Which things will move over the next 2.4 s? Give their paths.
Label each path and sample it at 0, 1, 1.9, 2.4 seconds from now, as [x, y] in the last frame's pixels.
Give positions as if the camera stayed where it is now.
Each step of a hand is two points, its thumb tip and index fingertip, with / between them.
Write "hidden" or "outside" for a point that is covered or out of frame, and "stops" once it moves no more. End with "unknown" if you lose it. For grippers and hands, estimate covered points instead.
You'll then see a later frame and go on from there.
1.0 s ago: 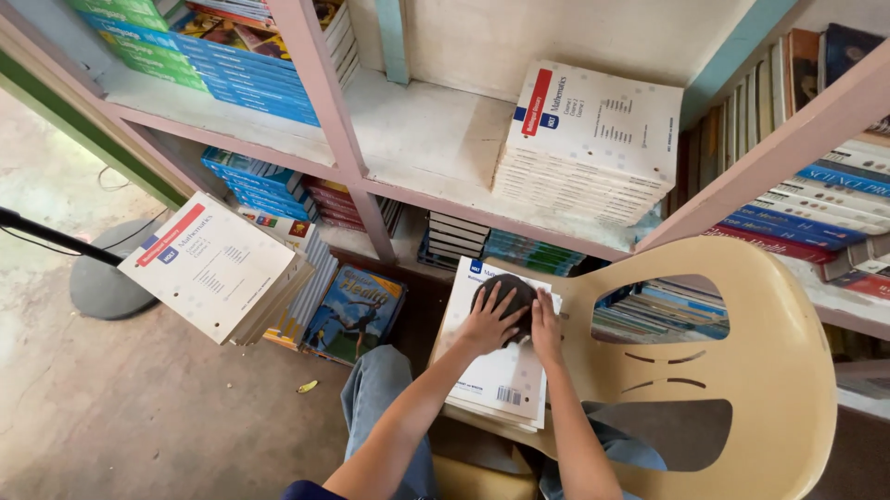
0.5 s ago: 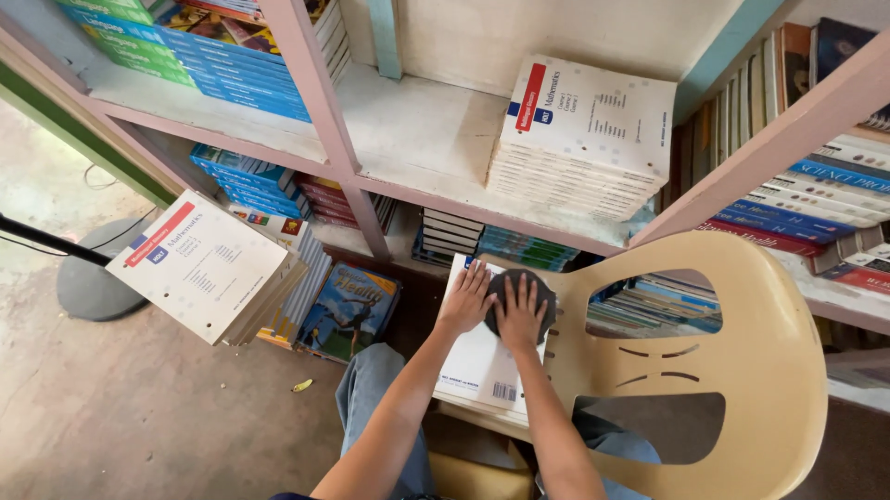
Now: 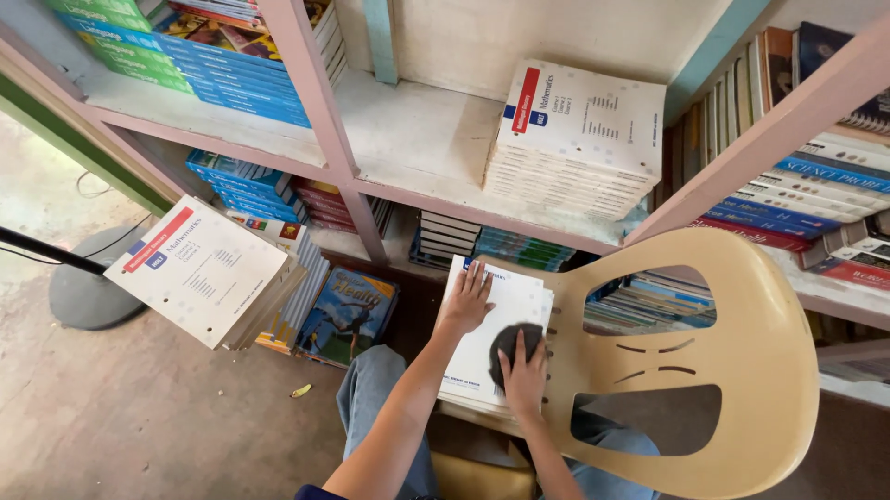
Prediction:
dark gray cleaning cloth: [516, 356] [527, 389] [585, 340] [576, 316]
white mathematics workbook: [489, 335] [493, 341] [527, 304] [528, 303]
left hand: [496, 303]/[492, 272] [516, 325]/[550, 318] [500, 279]/[495, 276] [492, 294]/[490, 283]
right hand: [500, 353]/[521, 330] [521, 376]/[539, 362] [573, 337]/[571, 314] [575, 327]/[571, 303]

